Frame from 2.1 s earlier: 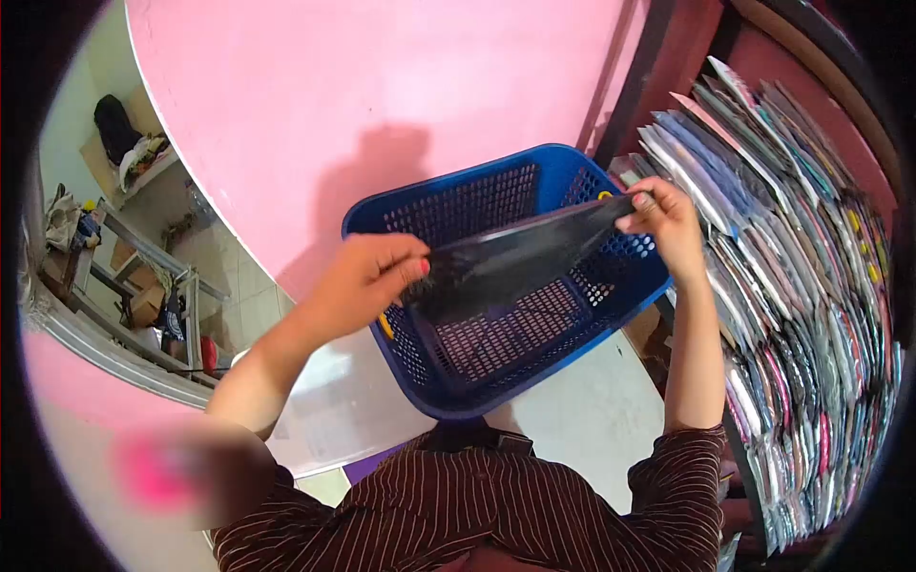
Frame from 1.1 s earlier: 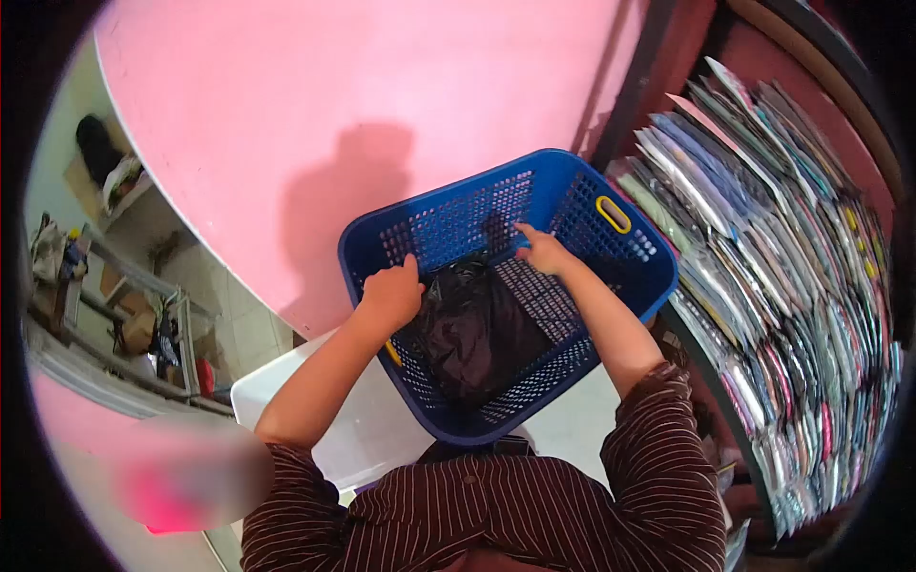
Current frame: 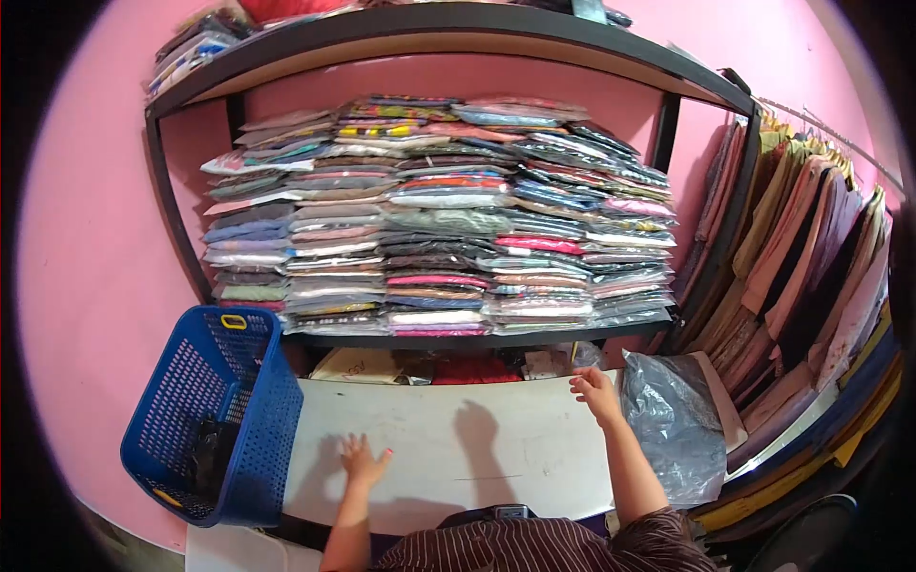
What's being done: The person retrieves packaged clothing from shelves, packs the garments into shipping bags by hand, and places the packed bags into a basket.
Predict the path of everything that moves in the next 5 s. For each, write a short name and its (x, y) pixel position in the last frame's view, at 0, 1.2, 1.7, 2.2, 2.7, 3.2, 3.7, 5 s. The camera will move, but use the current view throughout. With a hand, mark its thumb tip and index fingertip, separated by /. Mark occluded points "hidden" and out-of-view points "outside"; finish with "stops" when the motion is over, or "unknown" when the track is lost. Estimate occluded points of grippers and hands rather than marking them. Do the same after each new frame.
coral garment in clear packet: (530, 103) (518, 108) (505, 347) (488, 445) (484, 483) (490, 402) (484, 454) (500, 462)
left hand: (390, 455)/(362, 436) (429, 485)/(405, 468) (425, 487)/(404, 469) (463, 485)/(452, 470) (447, 471)/(433, 473) (445, 404)/(448, 403) (451, 483)/(443, 479) (452, 436)/(450, 436)
right hand: (574, 378)/(572, 372) (526, 122)/(526, 113) (533, 436)/(525, 420) (542, 473)/(539, 467) (531, 463)/(535, 455) (536, 395)/(533, 397) (532, 467)/(536, 470) (543, 420)/(547, 419)

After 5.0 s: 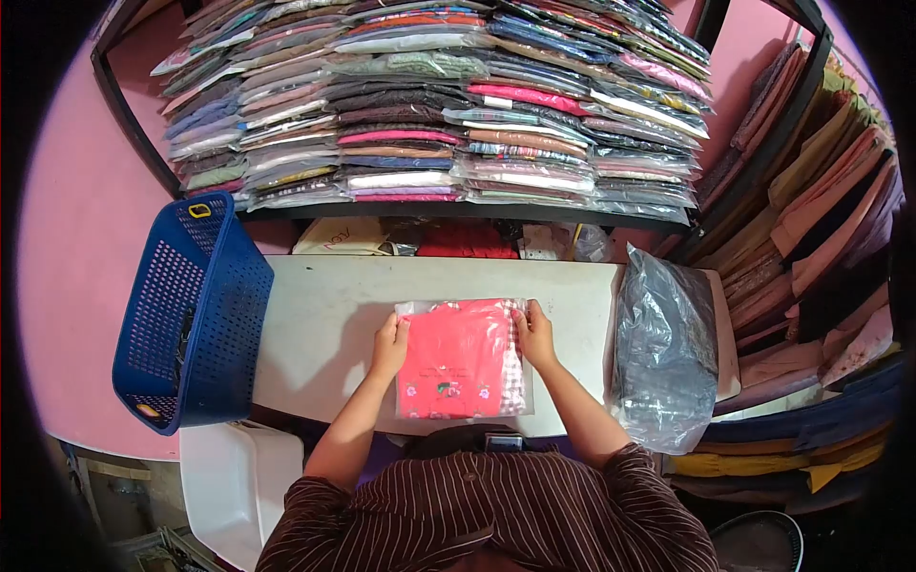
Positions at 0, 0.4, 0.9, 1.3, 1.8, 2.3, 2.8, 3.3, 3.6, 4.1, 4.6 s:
pale pink patterned garment in frosted packet: outside outside outside outside outside outside outside outside outside outside (503, 209)
left hand: (406, 322)/(406, 321) (456, 376)/(446, 342) (459, 379)/(449, 344) (458, 382)/(438, 341) (416, 377)/(396, 351) stops
right hand: (514, 315)/(520, 314) (470, 371)/(474, 341) (473, 374)/(476, 342) (485, 376)/(484, 343) (512, 254)/(515, 215) outside outside outside outside outside (543, 305)/(547, 303)

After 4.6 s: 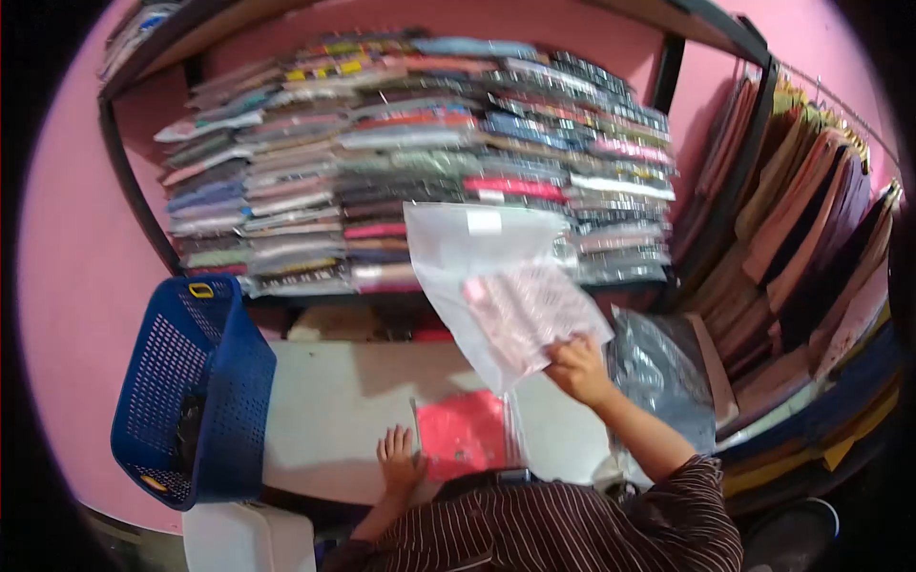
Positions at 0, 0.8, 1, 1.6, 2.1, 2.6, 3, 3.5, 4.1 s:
coral garment in clear packet: (467, 433) (462, 443) (468, 448) (475, 398) (533, 413) (543, 387) (543, 387) (543, 387) (522, 426)
pale pink patterned garment in frosted packet: (504, 293) (514, 388) (513, 391) (515, 404) (507, 372) (506, 370) (513, 360) (518, 403) (517, 406)
left hand: (425, 454)/(408, 431) (431, 419)/(419, 410) (438, 428)/(436, 420) (435, 397)/(433, 381) (480, 407)/(478, 401) (455, 369)/(438, 366) (466, 351)/(464, 346) (462, 417)/(473, 411) (463, 435)/(478, 419)
right hand: (549, 373)/(553, 371) (541, 449)/(542, 441) (534, 453)/(535, 447) (509, 442)/(509, 424) (550, 415)/(559, 409) (556, 365)/(567, 361) (556, 347)/(555, 346) (575, 401)/(570, 400) (544, 413)/(549, 393)

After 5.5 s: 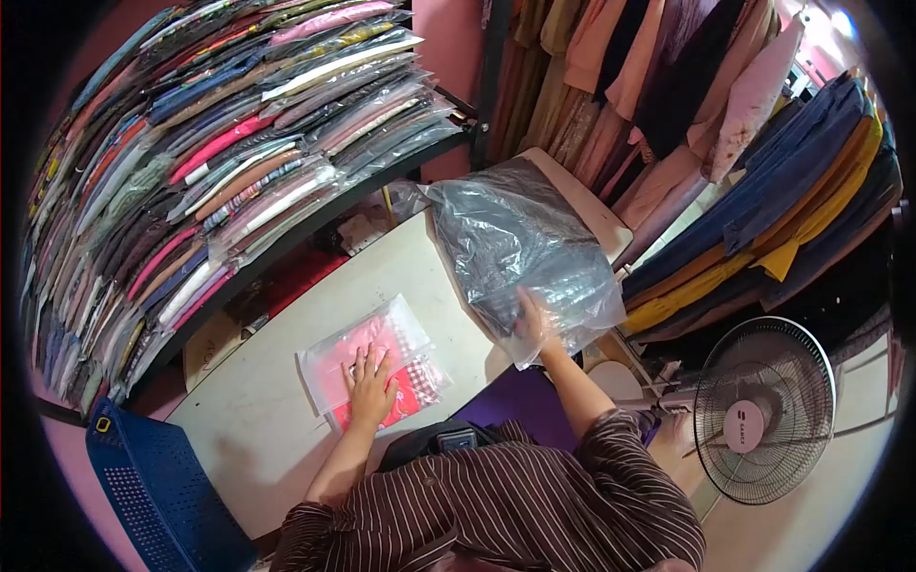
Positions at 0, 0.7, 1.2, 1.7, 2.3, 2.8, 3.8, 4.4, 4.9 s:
pale pink patterned garment in frosted packet: (366, 357) (366, 357) (366, 357) (366, 357) (366, 357) (329, 325) (334, 337) (337, 371) (362, 366)
black plastic shipping bag: hidden hidden hidden (585, 350) (280, 333) (267, 398) (256, 459) stops
right hand: (519, 320)/(521, 293) (511, 297)/(516, 296) (546, 332)/(548, 329) (600, 289)/(603, 302) (306, 266)/(292, 264) (339, 345)/(332, 335) (377, 301)/(367, 289) (404, 354)/(395, 350) (421, 367)/(421, 361)

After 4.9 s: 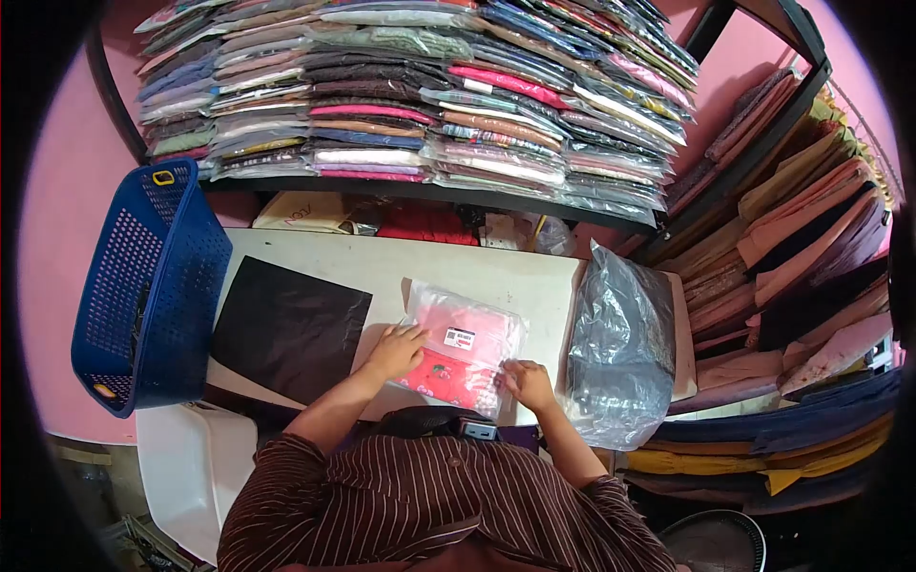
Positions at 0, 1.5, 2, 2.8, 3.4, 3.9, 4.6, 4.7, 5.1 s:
coral garment in clear packet: (455, 366) (454, 367) (442, 343) (449, 333) (455, 324) (415, 357) (404, 345) (405, 332) hidden
pale pink patterned garment in frosted packet: (462, 337) (440, 333) (436, 321) (436, 318) (438, 315) (398, 339) (400, 331) (403, 317) (422, 382)
black plastic shipping bag: (291, 329) (291, 329) (288, 330) (284, 330) (311, 333) (327, 336) (312, 320) (318, 309) (339, 308)
left hand: (420, 355)/(429, 332) (454, 372)/(454, 361) (362, 342)/(354, 327) (326, 341)/(326, 334) (355, 330)/(362, 338) (361, 336)/(369, 337) (370, 328)/(373, 308) (376, 326)/(378, 304) (403, 328)/(408, 307)
right hand: (506, 374)/(509, 369) (455, 393)/(465, 334) (468, 370)/(477, 319) (468, 367)/(478, 319) (471, 359)/(477, 317) (445, 371)/(433, 331) (429, 356)/(422, 312) (423, 351)/(421, 308) (398, 344)/(410, 329)

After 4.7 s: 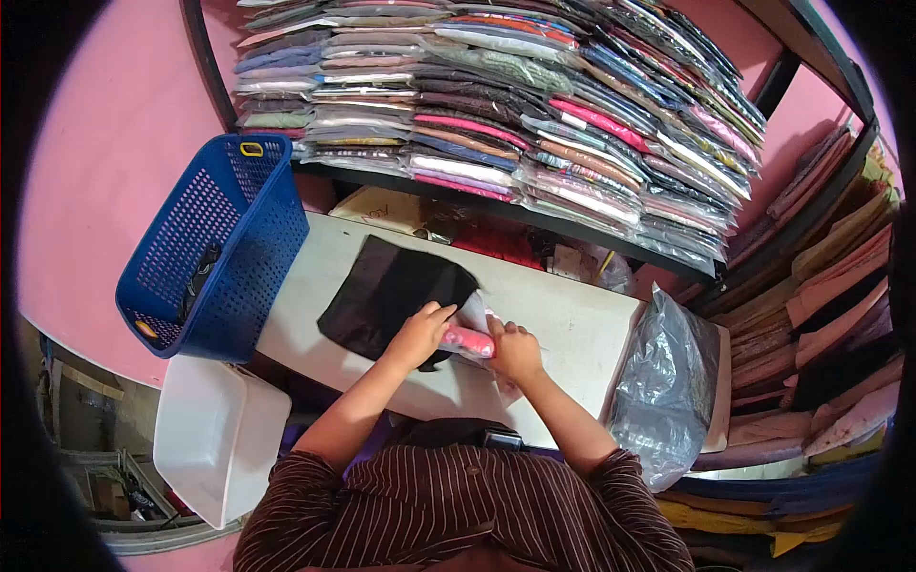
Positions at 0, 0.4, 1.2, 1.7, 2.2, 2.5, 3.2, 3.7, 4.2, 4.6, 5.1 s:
pale pink patterned garment in frosted packet: (474, 323) (479, 387) (493, 364) (498, 353) (491, 327) (493, 323) hidden hidden hidden hidden hidden
black plastic shipping bag: (395, 300) (418, 303) (429, 312) (429, 307) (422, 346) (434, 360) (530, 281) (536, 264) (492, 331) (491, 327) (486, 340)
left hand: (449, 326)/(455, 307) (476, 332)/(484, 314) (463, 308)/(470, 302) (505, 315)/(507, 309) (461, 293)/(455, 292) (435, 286)/(435, 288) (412, 223)/(406, 221) (447, 215)/(446, 213) (416, 397)/(413, 392) (460, 309)/(448, 287) (451, 338)/(430, 318)
right hand: (485, 360)/(492, 319) (463, 349)/(477, 337) (470, 408)/(473, 389) (461, 392)/(459, 389) (495, 378)/(494, 383) (500, 371)/(502, 369) (644, 288)/(651, 276) (627, 273)/(635, 265) (533, 416)/(532, 412) (526, 322)/(540, 315) (533, 370)/(538, 374)

